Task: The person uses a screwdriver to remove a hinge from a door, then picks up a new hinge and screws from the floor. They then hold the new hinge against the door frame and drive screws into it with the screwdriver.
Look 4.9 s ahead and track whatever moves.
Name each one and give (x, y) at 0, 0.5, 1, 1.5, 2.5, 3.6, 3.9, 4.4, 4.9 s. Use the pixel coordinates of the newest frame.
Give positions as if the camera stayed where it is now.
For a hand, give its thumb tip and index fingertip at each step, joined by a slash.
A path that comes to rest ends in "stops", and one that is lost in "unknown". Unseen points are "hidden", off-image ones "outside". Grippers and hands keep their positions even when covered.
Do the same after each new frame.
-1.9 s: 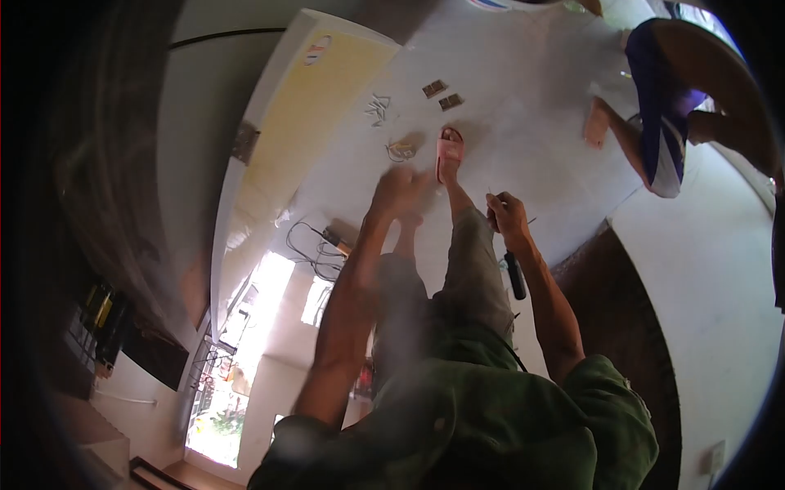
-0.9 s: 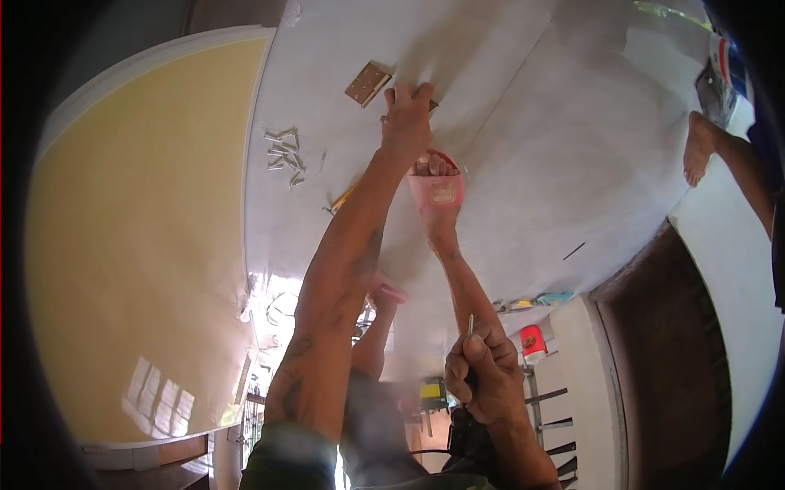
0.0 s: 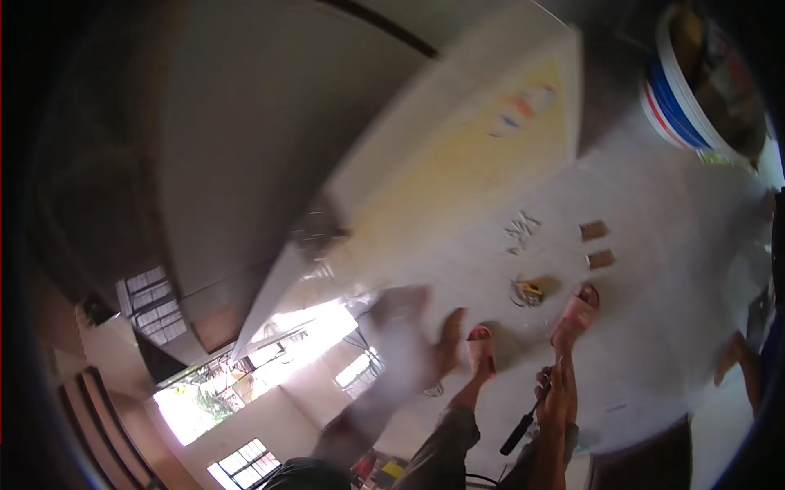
black-handled screwdriver: (524, 425) (492, 427) (494, 423) (498, 419) (486, 415) (487, 409) stops
left hand: (455, 316)/(422, 286) (325, 267)/(292, 226) (318, 274)/(285, 239) (322, 277)/(286, 232) (326, 277)/(305, 242) (328, 267)/(311, 243) (331, 266)/(306, 240) (334, 266)/(292, 226) (336, 260)/(296, 225)
right hand: (557, 366)/(554, 369) (499, 373)/(499, 381) (498, 369)/(498, 377) (503, 366)/(501, 374) (485, 358)/(483, 369) (486, 356)/(485, 365) (486, 356)/(485, 364) (485, 353)/(483, 362) (488, 348)/(485, 357)

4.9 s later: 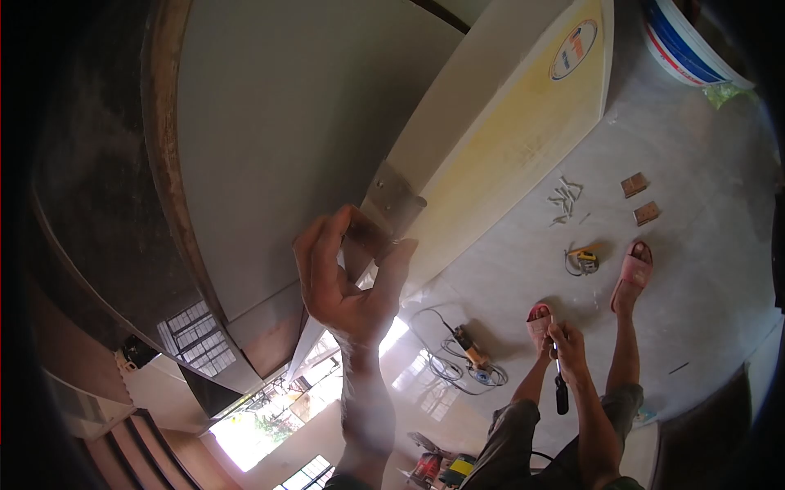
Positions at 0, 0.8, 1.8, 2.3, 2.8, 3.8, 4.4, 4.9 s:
black-handled screwdriver: (561, 381) (559, 381) (555, 389) (551, 391) (594, 373) (668, 310) (651, 332) (658, 329)
left hand: (400, 244)/(349, 209) (405, 241)/(355, 198) (411, 228)/(358, 193) (403, 236)/(323, 198) (609, 263)/(608, 251) (650, 220)/(645, 202) stops
right hand: (556, 322)/(554, 332) (553, 326)/(552, 336) (542, 339)/(544, 347) (535, 343)/(537, 351) (602, 311)/(598, 323) (667, 290)/(665, 297) (657, 299)/(651, 306) (666, 293)/(657, 299)

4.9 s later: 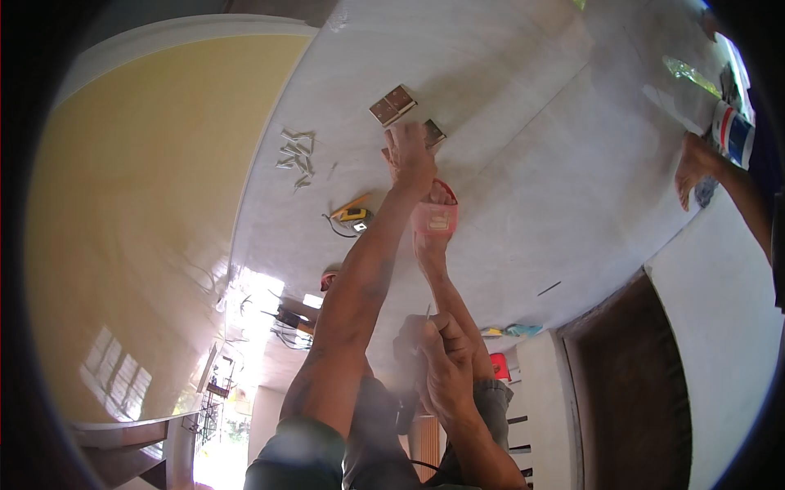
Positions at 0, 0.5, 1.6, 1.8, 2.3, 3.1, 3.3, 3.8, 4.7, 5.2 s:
black-handled screwdriver: (411, 392) (417, 393) outside outside outside outside outside outside (254, 488) outside
brown metal two-leaf hinge: (427, 136) (430, 138) outside outside outside outside outside outside (243, 480) (243, 483)
left hand: (432, 150)/(421, 128) (428, 150)/(424, 124) outside outside outside outside outside outside (246, 481)/(239, 475) (246, 484)/(239, 479)
right hand: (430, 321)/(414, 330) (442, 320)/(426, 329) outside outside outside outside outside outside (241, 483)/(242, 481) (245, 486)/(245, 483)

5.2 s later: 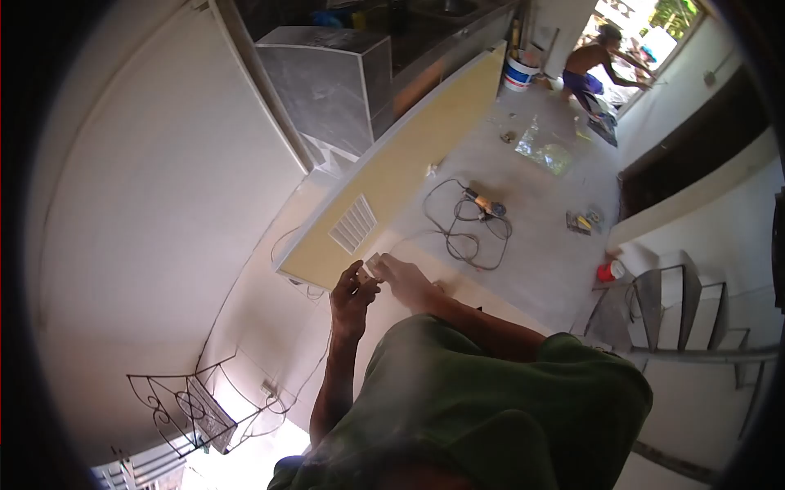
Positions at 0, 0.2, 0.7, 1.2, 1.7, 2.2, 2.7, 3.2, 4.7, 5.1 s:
black-handled screwdriver: (428, 277) (434, 278) (448, 281) (492, 198) (512, 172) (519, 165) (516, 167) (510, 183) (508, 190) (503, 189)
brown metal two-leaf hinge: (372, 269) (382, 268) (391, 235) (428, 171) (460, 149) (473, 133) (470, 137) (465, 154) (457, 166) (450, 166)
left hand: (374, 283)/(363, 264) (388, 280)/(379, 259) (393, 244)/(382, 235) (433, 185)/(425, 169) (464, 153)/(447, 146) (471, 136)/(466, 136) (469, 144)/(458, 140) (471, 165)/(445, 151) (466, 178)/(437, 169) (460, 175)/(431, 171)
right hand: (378, 268)/(379, 269) (391, 262)/(392, 262) (407, 230)/(404, 228) (463, 154)/(452, 148) (483, 133)/(475, 132) (488, 134)/(485, 122) (485, 136)/(479, 124) (479, 150)/(475, 135) (473, 157)/(466, 144) (465, 157)/(458, 143)

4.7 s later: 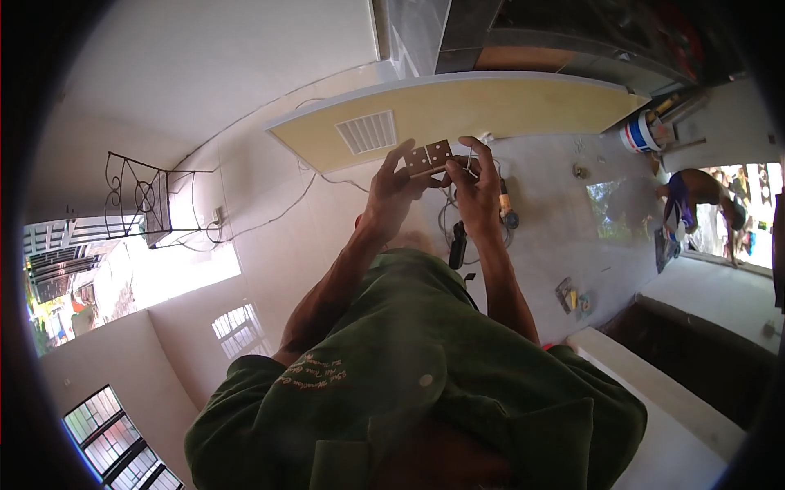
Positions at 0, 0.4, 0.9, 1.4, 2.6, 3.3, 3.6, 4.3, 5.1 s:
black-handled screwdriver: (460, 230) (455, 225) (460, 221) (460, 223) (343, 112) (357, 72) (351, 73) stops
brown metal two-leaf hinge: (428, 159) (420, 153) (428, 150) (421, 151) (321, 100) stops
left hand: (424, 180)/(411, 146) (418, 173)/(403, 143) (425, 170)/(412, 139) (427, 166)/(415, 138) (325, 103)/(316, 112) (320, 102)/(314, 111) (317, 106)/(315, 113) stops
right hand: (452, 164)/(461, 144) (443, 157)/(452, 136) (451, 155)/(462, 133) (442, 156)/(452, 134) (327, 93)/(331, 85) (316, 96)/(319, 95) stops

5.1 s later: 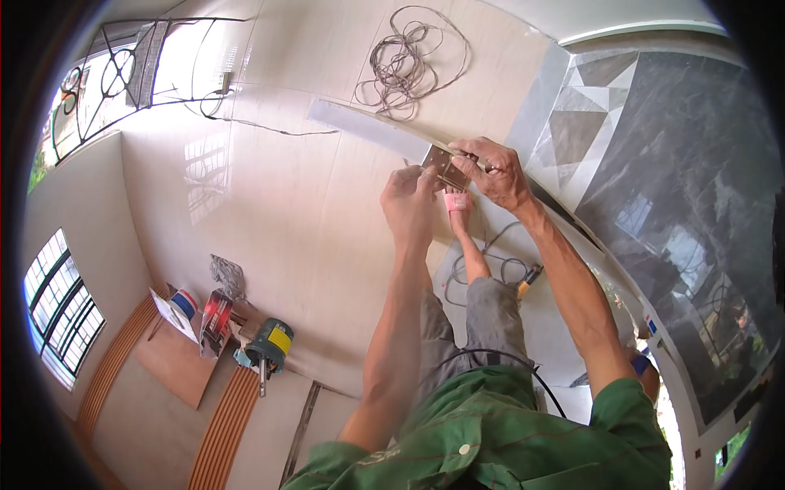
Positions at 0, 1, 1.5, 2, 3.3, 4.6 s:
black-handled screwdriver: (535, 190) (529, 183) (531, 184) (529, 185) (573, 240) (527, 328)
brown metal two-leaf hinge: (446, 168) (448, 168) (448, 167) (448, 169) (460, 177) (512, 246)
left hand: (431, 169)/(421, 169) (432, 167)/(426, 169) (384, 151)/(376, 156) (420, 177)/(419, 172) (442, 157)/(444, 150) (504, 297)/(518, 282)
right hand: (457, 159)/(456, 145) (454, 162)/(458, 152) (455, 162)/(460, 154) (455, 161)/(459, 152) (522, 216)/(529, 210) (577, 321)/(571, 313)

